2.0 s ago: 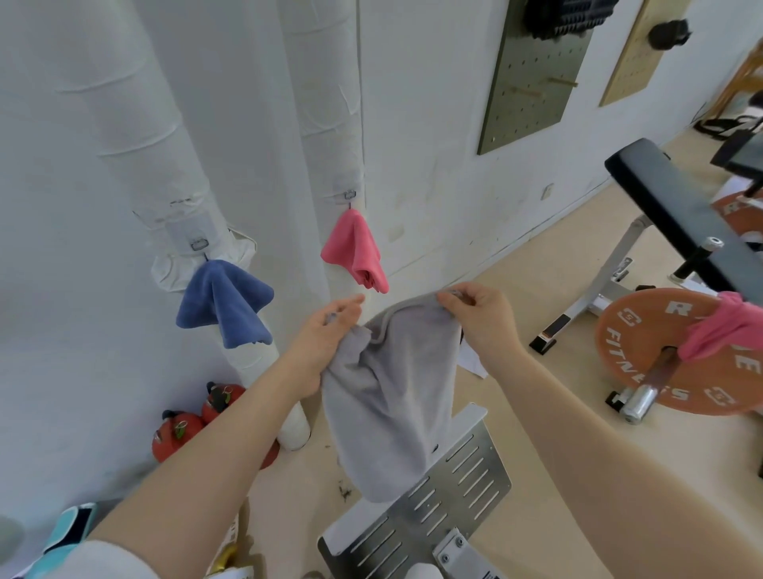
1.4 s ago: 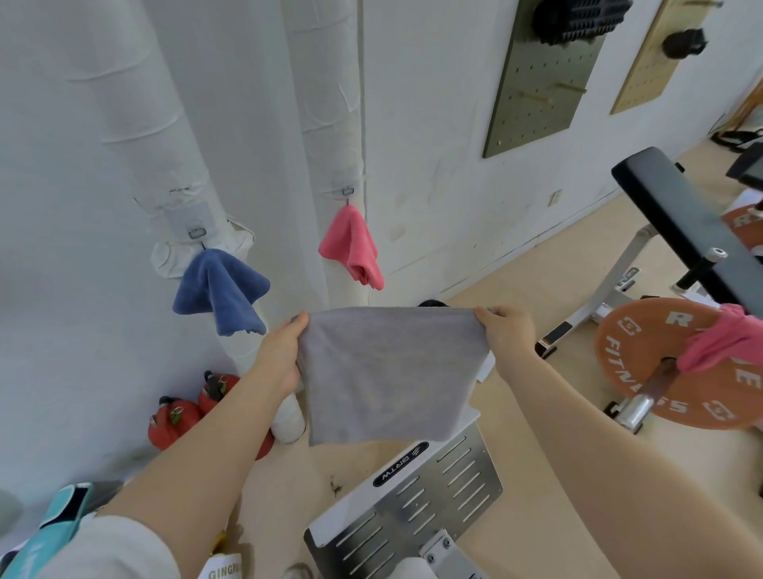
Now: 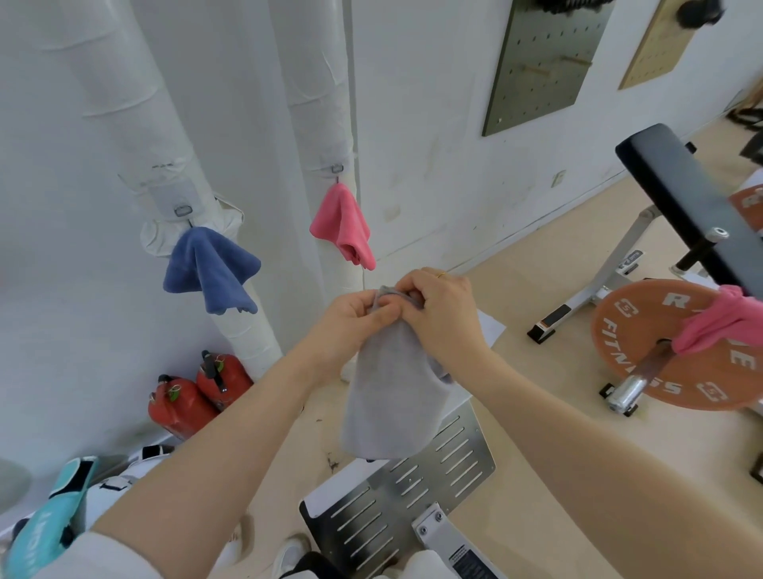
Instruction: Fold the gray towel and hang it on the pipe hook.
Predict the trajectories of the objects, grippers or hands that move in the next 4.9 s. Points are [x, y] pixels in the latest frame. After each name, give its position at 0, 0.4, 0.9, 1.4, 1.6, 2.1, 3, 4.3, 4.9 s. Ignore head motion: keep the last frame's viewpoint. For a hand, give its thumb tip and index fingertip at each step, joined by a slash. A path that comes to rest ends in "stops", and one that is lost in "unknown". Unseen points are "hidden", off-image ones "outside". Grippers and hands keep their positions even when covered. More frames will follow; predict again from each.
gray towel: [391, 384] [365, 337] [391, 354] [386, 332] [368, 332] [298, 316] [285, 328] [255, 320] [240, 365]
left hand: [400, 303]/[413, 304] [362, 257]/[375, 258] [330, 297]/[342, 300] [331, 282]/[355, 277] [316, 250]/[340, 246] [228, 241]/[283, 258] [246, 299]/[254, 301] [169, 343]/[217, 294] [190, 379]/[209, 344]
right hand: [381, 290]/[394, 300] [399, 323]/[400, 323] [414, 317]/[427, 314] [429, 270]/[433, 251] [431, 232]/[384, 246] [310, 257]/[288, 263] [310, 302]/[313, 299] [278, 338]/[313, 258] [209, 335]/[214, 318]

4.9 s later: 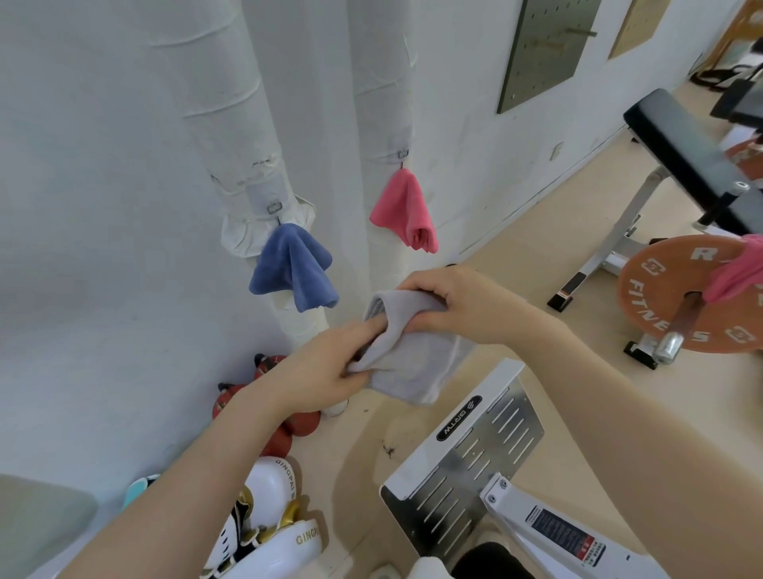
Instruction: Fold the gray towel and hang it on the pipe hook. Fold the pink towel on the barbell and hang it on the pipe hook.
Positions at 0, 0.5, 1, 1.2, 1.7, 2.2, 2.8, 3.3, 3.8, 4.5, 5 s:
gray towel: [411, 349] [437, 325] [490, 293] [513, 279] [476, 250] [307, 139] outside outside outside hidden hidden
left hand: [383, 366]/[409, 328] [407, 279]/[407, 271] [493, 270]/[472, 274] [482, 213]/[495, 221] [469, 193]/[440, 168] [291, 46]/[276, 50] outside outside [234, 35]/[238, 39] [514, 286]/[520, 292] [690, 310]/[696, 319]
right hand: [399, 320]/[395, 304] [437, 287]/[433, 280] [510, 227]/[502, 212] [485, 213]/[485, 208] [445, 178]/[436, 192] [282, 18]/[276, 29] outside outside outside [586, 305]/[580, 311] [758, 354]/[743, 357]

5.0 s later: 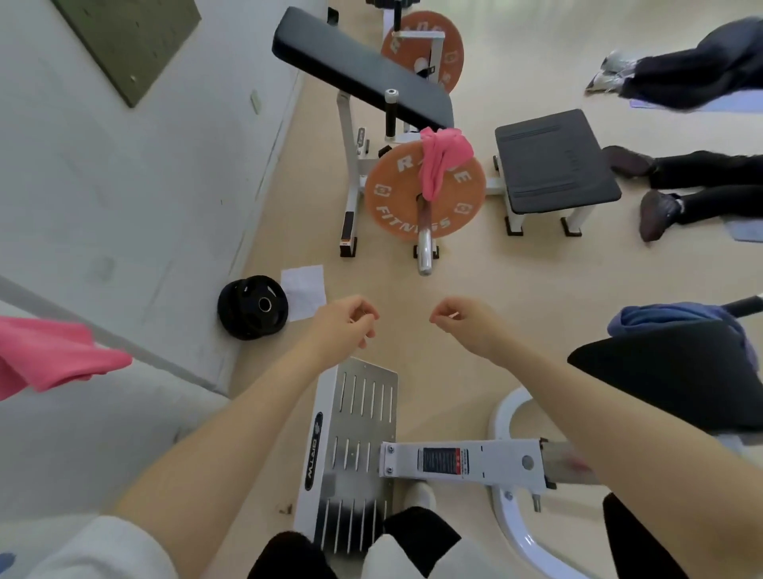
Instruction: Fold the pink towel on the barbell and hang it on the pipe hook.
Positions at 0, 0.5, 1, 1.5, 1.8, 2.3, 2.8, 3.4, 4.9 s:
pink towel: [442, 156] [442, 156] [442, 156] [440, 158] [439, 158] [424, 129] [427, 104] [410, 93] [460, 107]
left hand: [367, 317]/[378, 319] [428, 247]/[436, 249] [436, 134]/[443, 131] [422, 128]/[426, 127] [416, 148]/[417, 147] [411, 136]/[411, 142] [411, 67]/[414, 72] [404, 56]/[409, 57] [440, 80]/[448, 63]
right hand: [436, 313]/[432, 318] [469, 248]/[463, 246] [467, 136]/[463, 132] [442, 143]/[440, 150] [441, 139]/[440, 146] [425, 94]/[422, 89] [410, 85]/[414, 85] [413, 81]/[416, 84] [431, 76]/[432, 73]

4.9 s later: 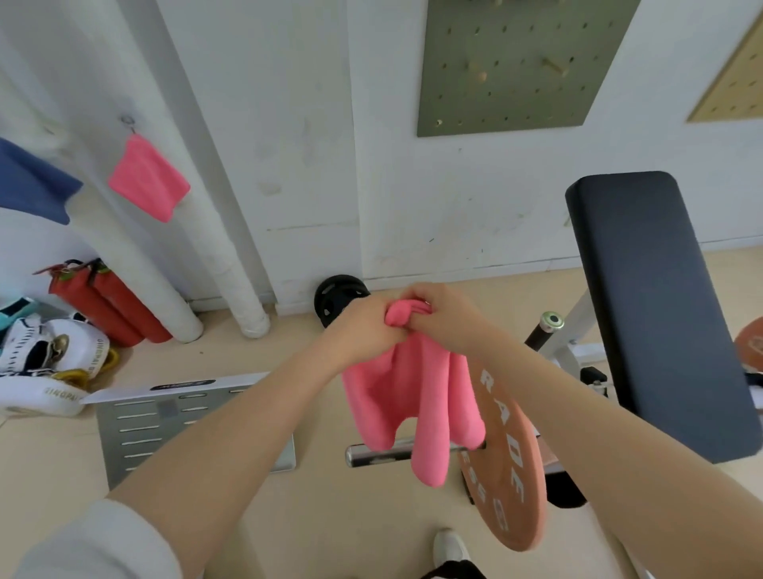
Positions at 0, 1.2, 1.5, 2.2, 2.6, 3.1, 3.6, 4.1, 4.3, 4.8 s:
pink towel: [415, 388] [484, 325] [494, 288] [541, 348] [532, 329] [482, 346] [444, 376] [402, 363] [373, 354] [350, 393]
left hand: [407, 332]/[418, 328] [458, 241]/[467, 236] [478, 249]/[482, 248] [498, 272]/[510, 264] [505, 266]/[516, 269] [409, 243]/[431, 255] [458, 321]/[427, 289] [326, 285]/[335, 282] [309, 298]/[317, 294] [253, 311]/[271, 310]
right hand: [405, 315]/[394, 311] [492, 269]/[480, 236] [502, 263]/[475, 256] [498, 274]/[519, 263] [494, 285]/[498, 268] [472, 305]/[468, 317] [433, 304]/[416, 303] [432, 319]/[452, 327] [429, 323]/[439, 331] [398, 325]/[406, 341]

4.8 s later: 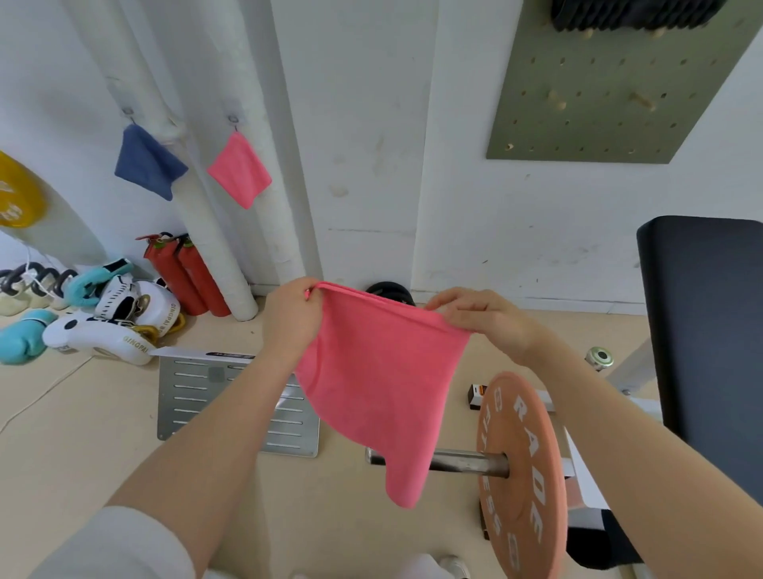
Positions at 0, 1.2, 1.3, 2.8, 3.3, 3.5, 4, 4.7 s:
pink towel: [381, 376] [345, 359] [347, 362] [410, 349] [478, 334] [483, 326] [559, 316] [541, 285]
left hand: [310, 288]/[325, 290] [358, 300]/[357, 299] [353, 295]/[352, 297] [358, 281]/[373, 281] [434, 243]/[455, 256] [446, 233]/[466, 243] [507, 246]/[533, 276] [505, 255]/[516, 252]
right hand: [436, 321]/[442, 338] [360, 321]/[341, 310] [353, 312]/[339, 305] [426, 303]/[447, 302] [547, 226]/[510, 237] [567, 268]/[492, 276] [582, 232]/[558, 245] [581, 270]/[575, 248]

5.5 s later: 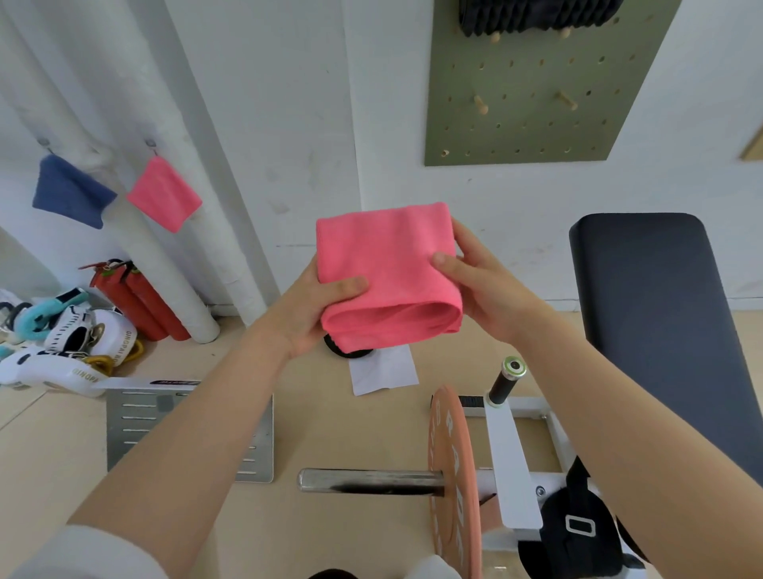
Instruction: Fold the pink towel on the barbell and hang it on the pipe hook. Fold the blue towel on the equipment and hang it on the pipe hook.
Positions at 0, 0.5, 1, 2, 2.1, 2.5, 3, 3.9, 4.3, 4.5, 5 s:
pink towel: [387, 275] [344, 271] [218, 228] outside outside outside outside outside hidden hidden hidden
left hand: [374, 289]/[372, 246] [334, 318]/[327, 250] [228, 270]/[216, 205] outside/[42, 68] outside/[27, 29] outside outside [30, 78]/[38, 83] [45, 249]/[49, 254] [46, 314]/[52, 320] outside
right hand: [427, 256]/[425, 213] [389, 291]/[390, 224] [290, 193]/[286, 208] [34, 59]/[33, 55] [24, 26]/[17, 19] outside outside [59, 69]/[62, 73] [105, 225]/[111, 231] [106, 273]/[116, 280] [53, 422]/[65, 430]

